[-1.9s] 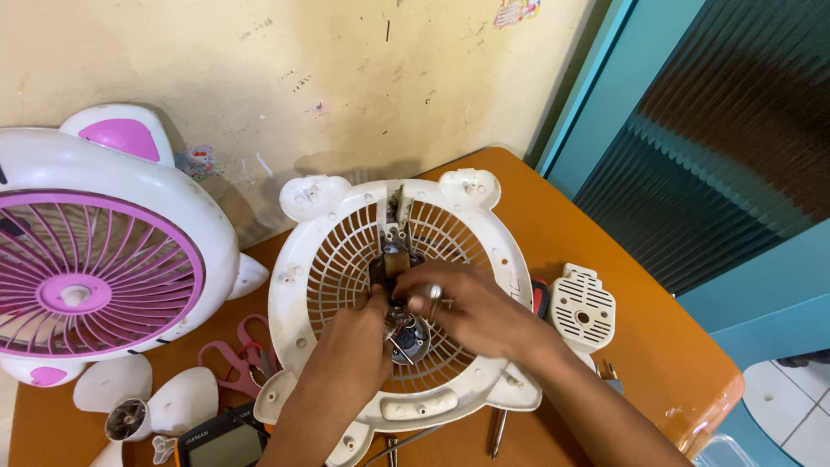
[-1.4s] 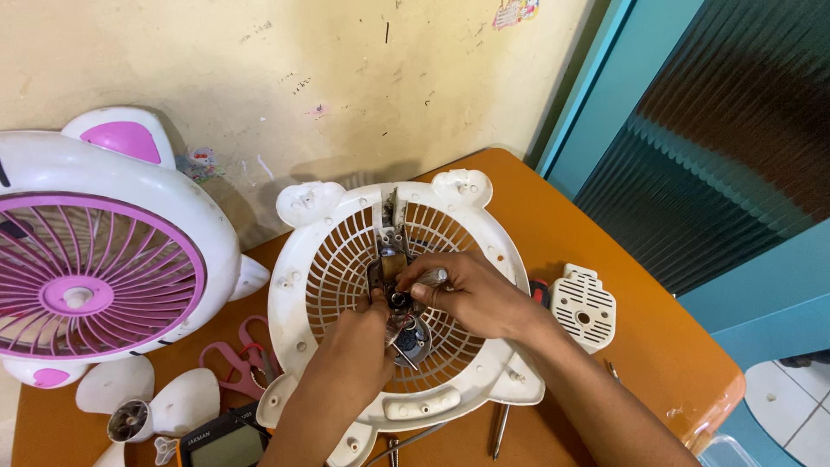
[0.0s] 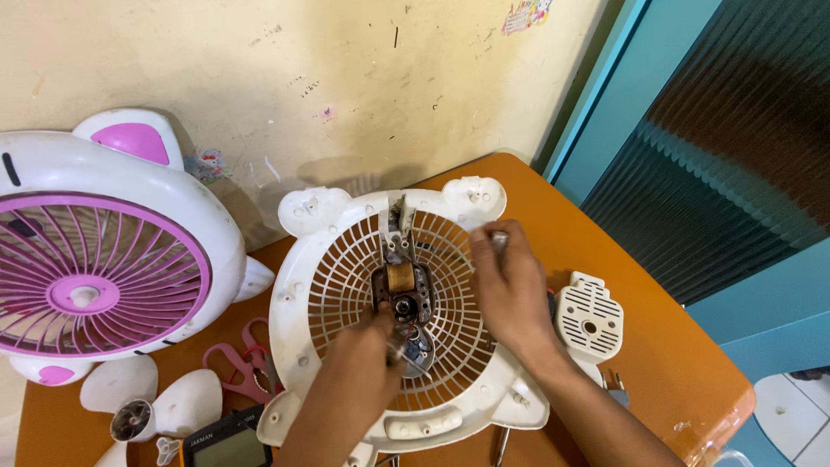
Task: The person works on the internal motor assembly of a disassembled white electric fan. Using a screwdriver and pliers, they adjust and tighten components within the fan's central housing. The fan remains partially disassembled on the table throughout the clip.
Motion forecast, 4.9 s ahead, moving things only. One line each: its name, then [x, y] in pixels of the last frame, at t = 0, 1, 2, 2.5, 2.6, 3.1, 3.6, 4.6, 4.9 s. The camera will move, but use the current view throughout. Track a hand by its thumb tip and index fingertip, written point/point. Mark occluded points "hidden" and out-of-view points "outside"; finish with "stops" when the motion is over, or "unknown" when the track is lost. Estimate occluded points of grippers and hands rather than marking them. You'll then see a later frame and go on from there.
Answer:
white fan rear housing with motor: [403, 309] [403, 301] [414, 246] [405, 292] [403, 297] [400, 289] [395, 293] [404, 281] [403, 278]
metal motor rotor with shaft: [397, 348] [250, 284] [242, 289] [240, 292] [238, 298] [241, 292] [244, 297] [261, 294] [257, 298]
yellow and clear tester screwdriver: [498, 241] [557, 239] hidden hidden hidden [537, 248] [524, 259] [541, 252] [592, 258]
left hand: [395, 358]/[392, 308] [299, 256]/[276, 275] unknown
right hand: [479, 237]/[479, 243] [552, 203]/[546, 179] [527, 201]/[533, 203] [531, 234]/[533, 231] [528, 234]/[531, 234] [498, 243]/[506, 240] [485, 251]/[489, 242] [518, 244]/[512, 233] [587, 254]/[580, 223]

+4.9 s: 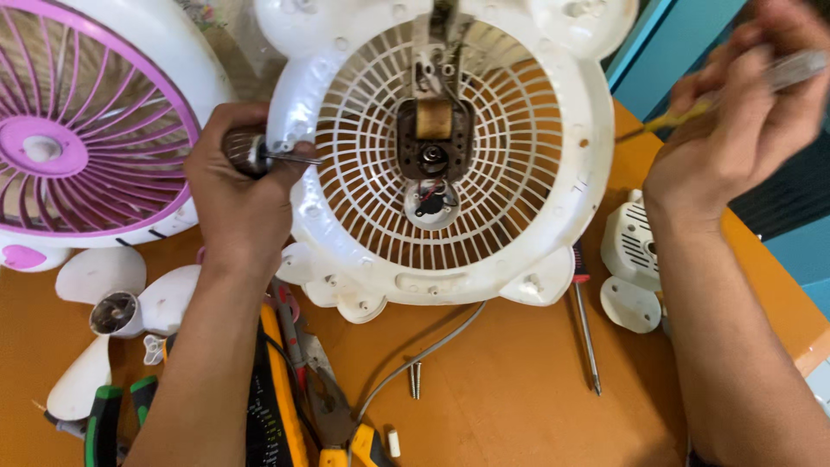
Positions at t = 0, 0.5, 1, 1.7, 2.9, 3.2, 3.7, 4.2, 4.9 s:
white fan rear housing with motor: [437, 149] [416, 130] [432, 141] [435, 142] [425, 143] stops
metal motor rotor with shaft: [249, 152] [225, 140] [235, 142] [250, 143] stops
yellow and clear tester screwdriver: [726, 96] [706, 97] [540, 139] [467, 173] [444, 183] [430, 180] [432, 176] [452, 186] [474, 159]
left hand: [312, 143]/[285, 117] [288, 142]/[266, 114] [306, 135]/[276, 109] [317, 130]/[289, 113] [313, 134]/[283, 113] stops
right hand: [725, 84]/[712, 46] [748, 113]/[742, 41] [526, 160]/[552, 118] [473, 203]/[464, 170] [461, 219]/[449, 199] [452, 240]/[433, 222] [448, 240]/[435, 217] [466, 224]/[454, 193] [473, 173]/[476, 148]

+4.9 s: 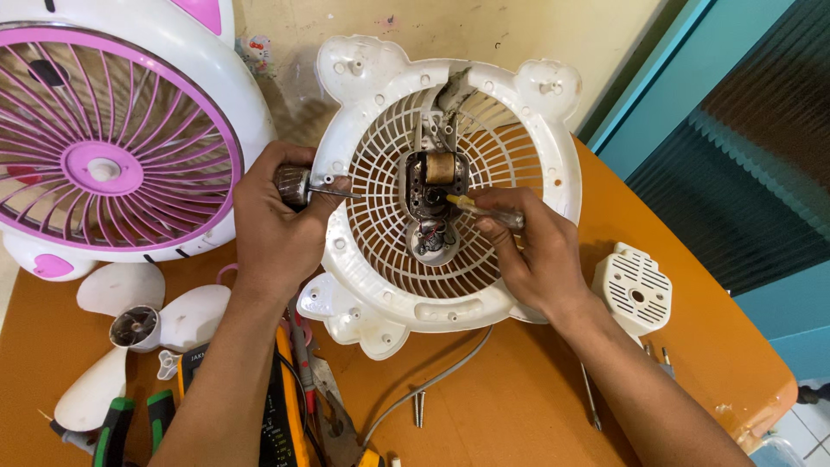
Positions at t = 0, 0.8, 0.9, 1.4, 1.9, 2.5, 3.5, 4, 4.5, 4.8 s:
white fan rear housing with motor: [442, 195] [445, 199] [446, 198] [446, 207] [445, 207] [446, 206] [445, 213] stops
yellow and clear tester screwdriver: [482, 210] [474, 223] [518, 211] [471, 165] [464, 171] [516, 172] [476, 229] [490, 223] [490, 244] [680, 133]
right hand: [481, 222]/[485, 202] [480, 237]/[479, 220] [518, 214]/[515, 201] [445, 180]/[477, 147] [436, 182]/[475, 162] [489, 186]/[483, 173] [481, 249]/[459, 227] [487, 239]/[480, 213] [496, 268]/[505, 251] [704, 153]/[710, 153]

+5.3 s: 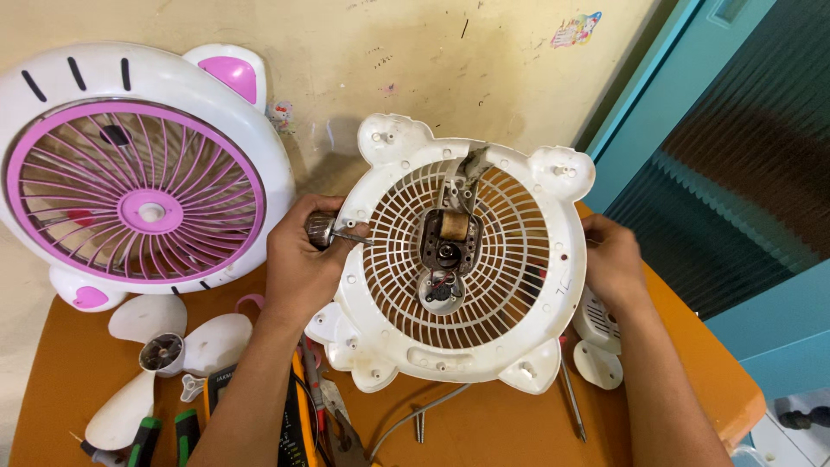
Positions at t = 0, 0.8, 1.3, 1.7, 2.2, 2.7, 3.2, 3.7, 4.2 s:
white fan rear housing with motor: [454, 253] [453, 254] [459, 257] [458, 256] [445, 253] [434, 253] [442, 252] [451, 252] [453, 248]
metal motor rotor with shaft: [322, 230] [320, 231] [325, 230] [325, 229] [474, 255] [454, 253] [447, 250] stops
black motor bearing bracket: hidden hidden hidden hidden [324, 231] [330, 235] [340, 237] stops
left hand: [366, 225]/[352, 208] [365, 225]/[352, 203] [359, 232]/[335, 192] [361, 233]/[305, 174] [365, 226]/[351, 185] [361, 227]/[348, 184] [369, 227]/[360, 185] [371, 230]/[362, 185] [376, 234]/[369, 189]
right hand: [563, 245]/[568, 234] [586, 221]/[590, 209] [373, 272]/[374, 235] [364, 252]/[362, 230] [499, 259]/[490, 245] [498, 261]/[488, 251] [479, 251]/[477, 246] [472, 262]/[468, 254] [457, 266]/[450, 252]

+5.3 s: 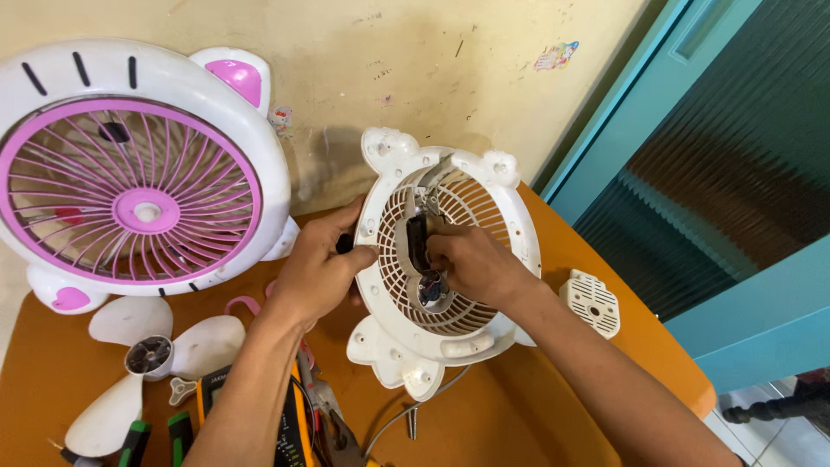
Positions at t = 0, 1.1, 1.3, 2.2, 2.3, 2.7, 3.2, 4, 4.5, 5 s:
white fan rear housing with motor: [438, 256] [441, 270] stops
black motor bearing bracket: [344, 243] [334, 245] [332, 245] hidden hidden hidden [440, 258] [451, 271] [446, 275] [448, 281]
left hand: [372, 253]/[388, 196] [364, 259]/[377, 221] [360, 260]/[373, 226] [365, 264]/[348, 231] [366, 260]/[343, 210] [416, 241]/[426, 255] [433, 272]/[438, 254] [439, 265]/[449, 255] [430, 268]/[439, 257] [431, 295]/[438, 270]
right hand: [447, 264]/[435, 258] [453, 281]/[440, 272] [444, 279]/[439, 272] [486, 239]/[475, 224] [495, 238]/[484, 222] [501, 250]/[491, 228] [487, 268]/[480, 246] [471, 289]/[464, 258] [470, 285]/[461, 263] [489, 284]/[465, 263]

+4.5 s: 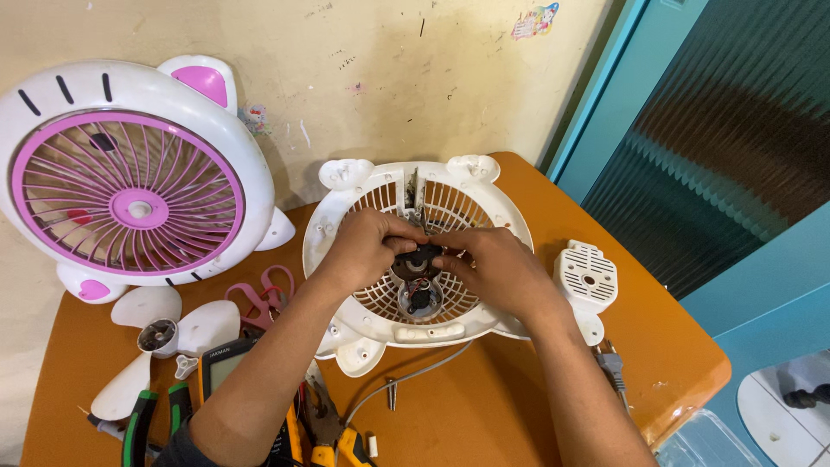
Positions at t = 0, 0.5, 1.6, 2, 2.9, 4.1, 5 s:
left hand: [410, 248]/[420, 237] [413, 275]/[420, 249] [400, 263]/[421, 244] [389, 255]/[414, 234] [403, 261]/[423, 241] [422, 272]/[420, 248] [401, 256]/[417, 246]
right hand: [439, 261]/[433, 240] [464, 260]/[441, 241] [469, 278]/[433, 258] [473, 275]/[431, 257] [476, 258]/[447, 237] [468, 267]/[447, 253] [479, 278]/[444, 262]

